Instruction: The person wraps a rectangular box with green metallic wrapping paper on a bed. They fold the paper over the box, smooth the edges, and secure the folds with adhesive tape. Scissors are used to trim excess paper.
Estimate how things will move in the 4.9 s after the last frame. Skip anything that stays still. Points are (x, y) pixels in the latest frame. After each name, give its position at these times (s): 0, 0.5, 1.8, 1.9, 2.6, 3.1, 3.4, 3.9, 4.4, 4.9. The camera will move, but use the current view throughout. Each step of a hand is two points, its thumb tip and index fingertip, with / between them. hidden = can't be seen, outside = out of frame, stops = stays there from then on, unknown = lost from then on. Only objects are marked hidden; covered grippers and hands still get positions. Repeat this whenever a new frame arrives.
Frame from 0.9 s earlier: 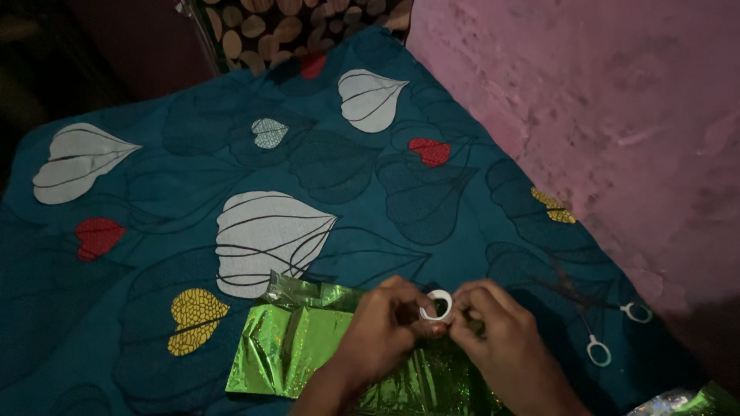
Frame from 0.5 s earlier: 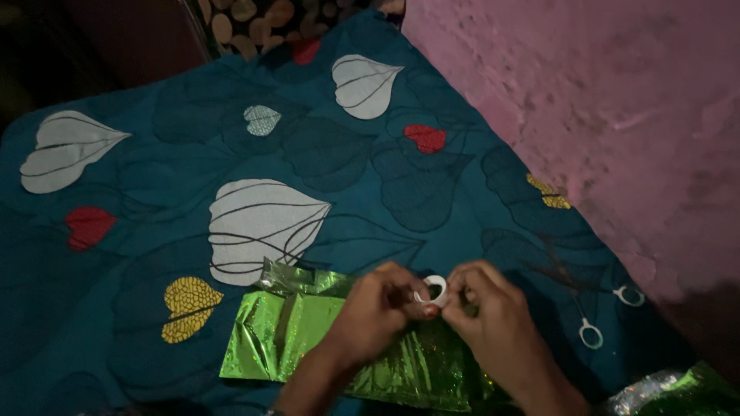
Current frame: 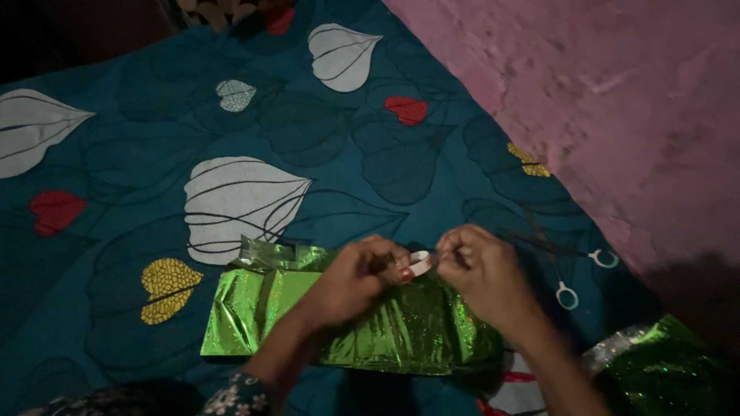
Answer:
left hand: (403, 280)/(409, 277) (408, 263)/(413, 266) (393, 276)/(401, 263) (396, 276)/(408, 264) (402, 271)/(406, 266) (395, 275)/(401, 271) (394, 270)/(400, 268) (406, 260)/(408, 262) (411, 272)/(411, 276) (412, 269)/(404, 281)
right hand: (443, 263)/(443, 257) (468, 236)/(445, 246) (445, 255)/(436, 259) (443, 256)/(435, 263) (441, 261)/(425, 254) (430, 267)/(423, 261) (428, 267)/(424, 268) (427, 270)/(431, 276) (434, 274)/(418, 259) (426, 274)/(416, 260)

